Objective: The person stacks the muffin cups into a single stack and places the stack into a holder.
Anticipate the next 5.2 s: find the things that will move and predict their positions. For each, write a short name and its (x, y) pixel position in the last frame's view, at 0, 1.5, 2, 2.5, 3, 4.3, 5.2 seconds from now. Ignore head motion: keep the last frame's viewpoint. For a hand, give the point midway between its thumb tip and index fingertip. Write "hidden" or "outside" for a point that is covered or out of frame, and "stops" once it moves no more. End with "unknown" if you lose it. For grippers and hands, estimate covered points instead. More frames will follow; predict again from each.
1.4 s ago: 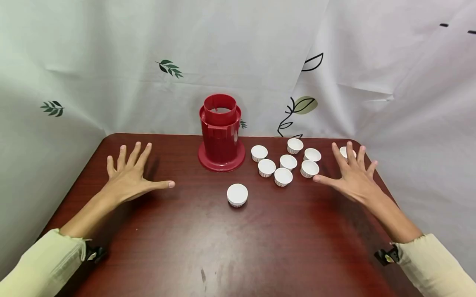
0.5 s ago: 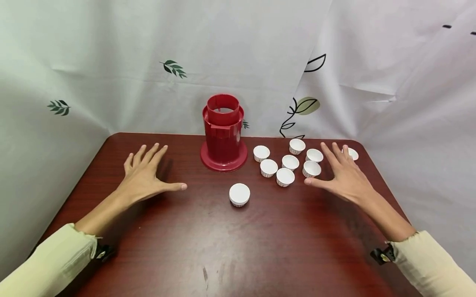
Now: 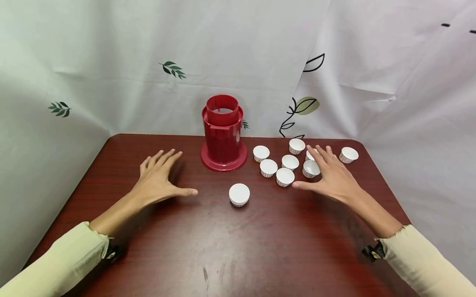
left hand: (184, 171) (217, 186) (227, 190) (234, 193) (236, 195) stops
right hand: (300, 164) (283, 176) (282, 178) (284, 181) (284, 181) (280, 178) (281, 175)

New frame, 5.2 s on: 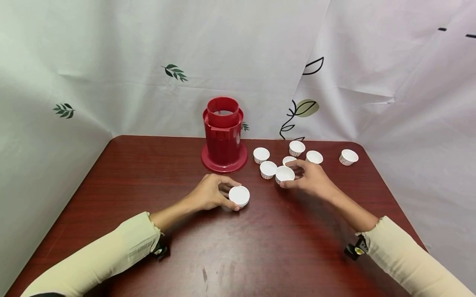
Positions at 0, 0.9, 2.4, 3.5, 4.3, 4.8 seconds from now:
white paper muffin cup: (285, 175) (269, 175) (249, 185) (239, 195) stops
right hand: (280, 176) (265, 177) (242, 186) (237, 195) stops

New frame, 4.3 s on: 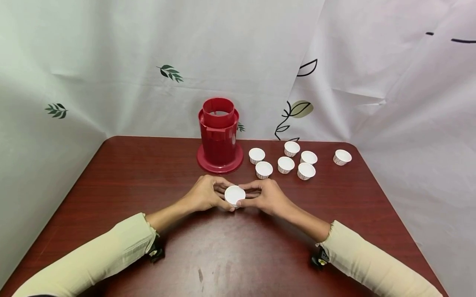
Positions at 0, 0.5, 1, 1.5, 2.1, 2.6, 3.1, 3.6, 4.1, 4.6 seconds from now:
white paper muffin cup: (264, 170) (264, 170) (264, 170) (264, 170) (264, 170) (264, 170) (262, 171) (260, 173) (253, 174) (239, 185)
right hand: (233, 198) (233, 197) (235, 197) (251, 185) (267, 171) (262, 170) (259, 171) (258, 173) (250, 175) (237, 186)

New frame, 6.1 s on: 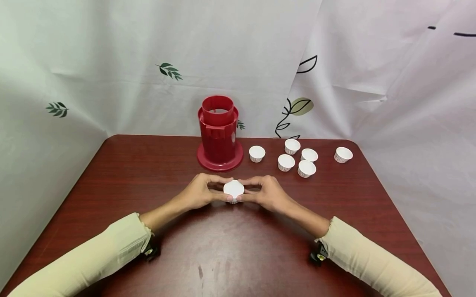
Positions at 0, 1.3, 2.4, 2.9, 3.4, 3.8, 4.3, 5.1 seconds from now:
right hand: (233, 193) (233, 192) (267, 172) (282, 168) (294, 165) (303, 164) (307, 169) (302, 170)

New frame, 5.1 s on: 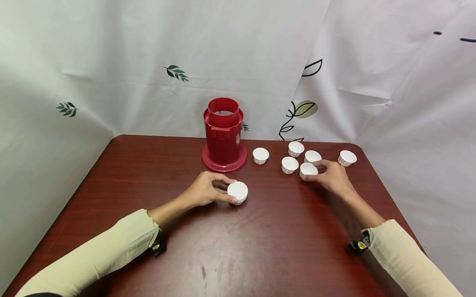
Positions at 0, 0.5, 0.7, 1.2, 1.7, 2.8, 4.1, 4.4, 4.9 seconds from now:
white paper muffin cup: (309, 171) (308, 171) (308, 170) (300, 169) (290, 169) (266, 176) (243, 182) (240, 185) (240, 188)
right hand: (306, 172) (305, 172) (304, 170) (297, 169) (286, 169) (262, 177) (237, 184) (235, 187) (235, 191)

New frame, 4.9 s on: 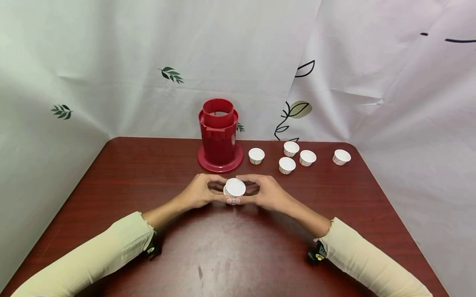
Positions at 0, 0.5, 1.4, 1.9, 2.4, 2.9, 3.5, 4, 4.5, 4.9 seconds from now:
right hand: (230, 191) (232, 192) (233, 194) (233, 193) (233, 192) (249, 170) (256, 158) (256, 157) stops

